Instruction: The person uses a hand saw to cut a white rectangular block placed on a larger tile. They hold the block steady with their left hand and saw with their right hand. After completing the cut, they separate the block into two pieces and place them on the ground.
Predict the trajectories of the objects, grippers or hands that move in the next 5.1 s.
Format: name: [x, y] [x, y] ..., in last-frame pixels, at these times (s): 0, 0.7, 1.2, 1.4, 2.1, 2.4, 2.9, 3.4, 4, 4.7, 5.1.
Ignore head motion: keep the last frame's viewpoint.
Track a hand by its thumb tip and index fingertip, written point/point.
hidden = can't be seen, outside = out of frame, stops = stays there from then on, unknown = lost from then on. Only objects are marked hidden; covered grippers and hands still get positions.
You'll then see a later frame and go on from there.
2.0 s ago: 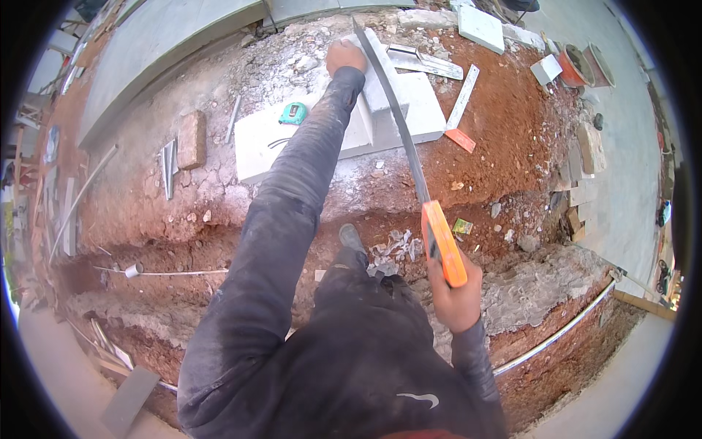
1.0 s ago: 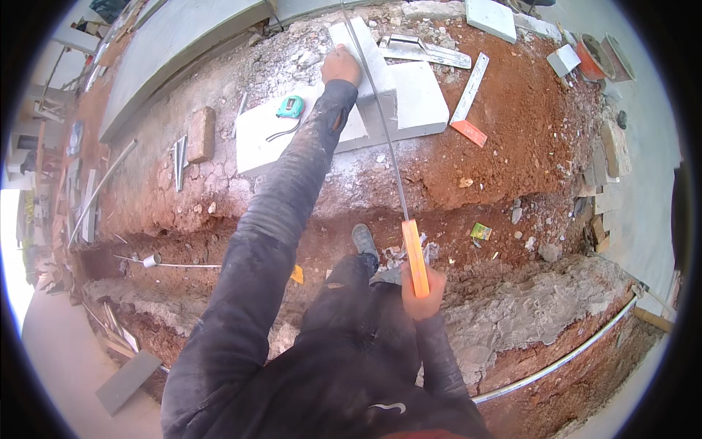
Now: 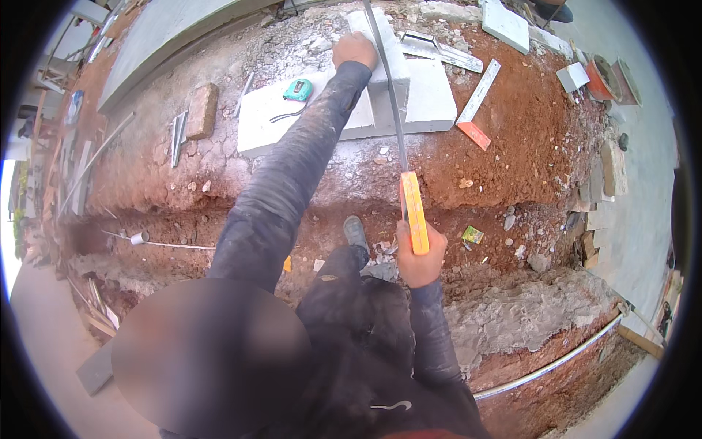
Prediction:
hand saw with orange handle: [399, 137] [404, 138] [395, 117] [416, 189] [402, 126] [398, 150] [397, 134] [406, 159] [406, 166] [405, 170] [404, 157]
white rectangular block: [383, 64] [389, 64] [385, 63] [396, 58] [389, 63] [389, 61] [390, 65] [393, 65] [398, 65] [395, 68] [396, 61]
left hand: [358, 32]/[357, 43] [364, 36]/[366, 47] [361, 30]/[363, 41] [367, 26]/[369, 37] [366, 33]/[367, 42] [365, 33]/[365, 45] [367, 33]/[368, 42] [369, 32]/[369, 38] [371, 32]/[372, 38] [363, 31]/[363, 36] [367, 33]/[369, 39]
right hand: [402, 225]/[405, 234] [403, 231]/[406, 237] [401, 204]/[405, 222] [409, 281]/[410, 273] [407, 221]/[408, 228] [394, 242]/[396, 244] [397, 218]/[400, 223] [402, 244]/[403, 247] [402, 243]/[403, 244] [399, 249]/[400, 252] [394, 240]/[397, 243]

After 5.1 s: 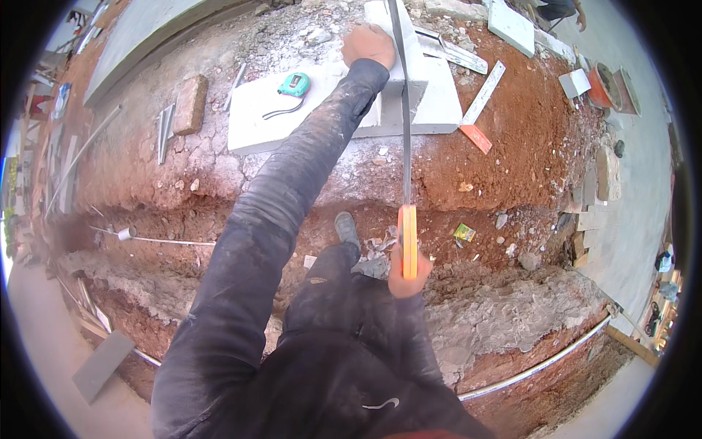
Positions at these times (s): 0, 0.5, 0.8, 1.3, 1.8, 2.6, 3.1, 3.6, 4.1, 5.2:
hand saw with orange handle: [407, 161] [416, 186] [415, 143] [424, 178] [422, 140] [411, 116] [415, 129] [411, 134] [414, 149] [413, 126]
left hand: [375, 27]/[375, 34] [383, 26]/[381, 35] [384, 29]/[382, 37] [387, 32]/[383, 35] [390, 29]/[385, 33] [382, 21]/[382, 33] [378, 28]/[374, 28] [384, 16]/[371, 29] [383, 24]/[378, 39] [392, 29]/[388, 43]
right hand: [396, 247]/[398, 250] [400, 271]/[401, 271] [405, 236]/[404, 239] [411, 287]/[410, 291] [420, 247]/[420, 256] [407, 202]/[408, 203] [406, 205]/[408, 217] [406, 214]/[408, 223] [409, 237]/[410, 240] [408, 226]/[409, 230]

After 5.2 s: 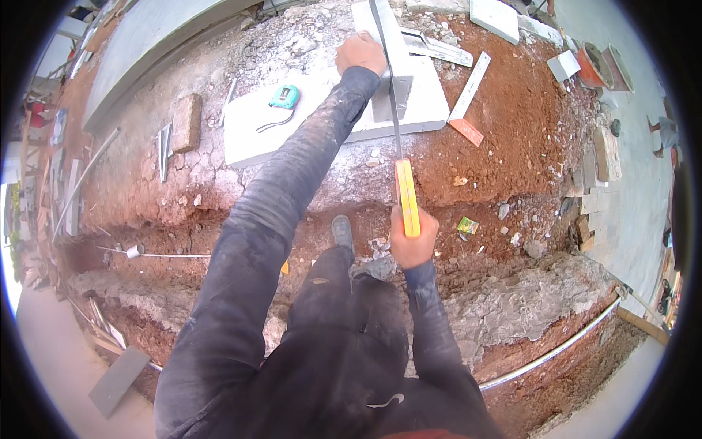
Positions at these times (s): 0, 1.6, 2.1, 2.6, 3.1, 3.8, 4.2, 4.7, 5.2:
hand saw with orange handle: [396, 127] [400, 89] [407, 130] [405, 127] [388, 113] [361, 70] [321, 33] [325, 9] [372, 44]
white rectangular block: [386, 58] [399, 53] [399, 53] [401, 50] [391, 56] [390, 79] [353, 59] [343, 48] [353, 57]
left hand: [368, 34]/[367, 48] [376, 16]/[367, 24] [379, 24]/[367, 23] [376, 20]/[365, 20] [361, 12]/[366, 15] [344, 27]/[370, 40] [312, 27]/[331, 29] [318, 12]/[318, 14] [317, 18]/[319, 22]
right hand: [400, 225]/[402, 228] [405, 168]/[412, 186] [400, 241]/[404, 255] [391, 228]/[397, 243] [383, 201]/[388, 203] [370, 174]/[381, 200] [343, 110]/[356, 123] [335, 83]/[345, 86] [366, 130]/[382, 142]

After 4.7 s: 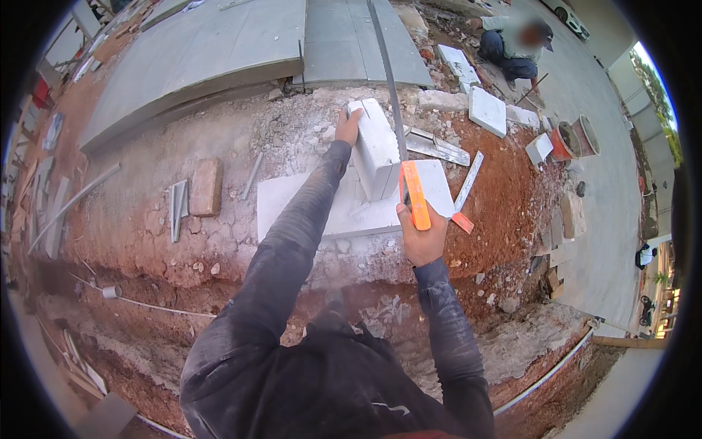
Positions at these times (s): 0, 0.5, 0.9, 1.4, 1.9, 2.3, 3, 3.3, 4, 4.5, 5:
hand saw with orange handle: [400, 137] [434, 180] [403, 208] [407, 228] [409, 218] [408, 220] [405, 231] [399, 204] [407, 241] [403, 233] [402, 229]
white rectangular block: [374, 147] [383, 158] [383, 155] [386, 158] [390, 160] [387, 159] [384, 160] [382, 156] [389, 158] stops
left hand: [360, 110]/[354, 108] [359, 117]/[354, 117] [363, 112]/[363, 116] [366, 114]/[360, 116] [367, 114]/[363, 117] [364, 114]/[362, 118] [363, 113]/[362, 115] [361, 112]/[358, 115] [366, 114]/[363, 114] [365, 112]/[364, 113] [368, 122]/[365, 118]
right hand: [404, 207]/[407, 208] [426, 248]/[433, 255] [417, 287]/[424, 290] [416, 309]/[427, 311] [418, 290]/[422, 291] [415, 293]/[419, 298] [412, 310]/[415, 312] [408, 280]/[412, 284] [409, 316]/[413, 317] [404, 305]/[406, 307] [396, 311]/[409, 312]

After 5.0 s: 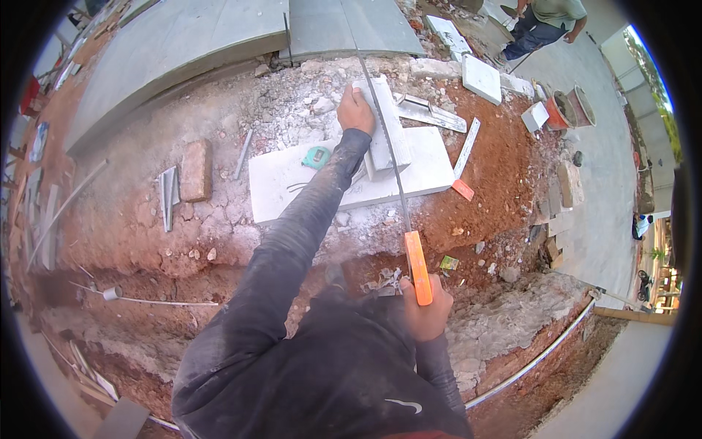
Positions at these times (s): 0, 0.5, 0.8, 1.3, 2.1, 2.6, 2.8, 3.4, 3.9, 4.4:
hand saw with orange handle: [401, 194] [400, 167] [401, 169] [404, 168] [411, 182] [418, 193] [397, 145] [422, 214] [412, 179] [412, 178]
left hand: [356, 88]/[351, 85] [350, 84]/[346, 84] [352, 84]/[349, 87] [351, 85]/[349, 89] [349, 82]/[347, 86] [351, 83]/[350, 87] [348, 88]/[347, 93] [347, 84]/[346, 86] [350, 86]/[347, 90] [350, 96]/[345, 100]
right hand: [402, 282]/[416, 283] [420, 254]/[433, 254] [430, 261]/[444, 255] [437, 237]/[446, 232] [442, 245]/[456, 245] [447, 271]/[459, 268] [423, 211]/[436, 209] [432, 294]/[446, 287] [418, 260]/[434, 254] [410, 243]/[418, 244]

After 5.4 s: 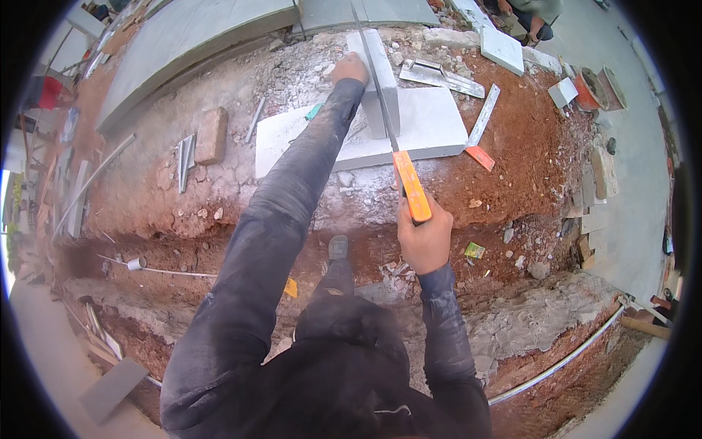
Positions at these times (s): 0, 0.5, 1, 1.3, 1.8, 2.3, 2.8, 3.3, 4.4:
hand saw with orange handle: [389, 130] [388, 123] [387, 120] [404, 174] [392, 142] [376, 105] [392, 132] [380, 103] [391, 160]
white rectangular block: [376, 82] [380, 80] [384, 81] [390, 82] [387, 82] [380, 79] [393, 85] [389, 83] [400, 85]
left hand: [351, 50]/[351, 62] [357, 54]/[358, 60] [363, 53]/[363, 60] [366, 54]/[368, 60] [368, 55]/[369, 63] [366, 39]/[358, 41] [368, 40]/[362, 39] [368, 40]/[364, 40] [377, 42]/[374, 41]
right hand: [402, 221]/[409, 221] [408, 206]/[411, 209] [403, 206]/[407, 209] [408, 257]/[412, 257] [400, 230]/[404, 226] [397, 187]/[401, 185] [394, 225]/[400, 228] [386, 188]/[389, 197] [378, 246]/[383, 243]

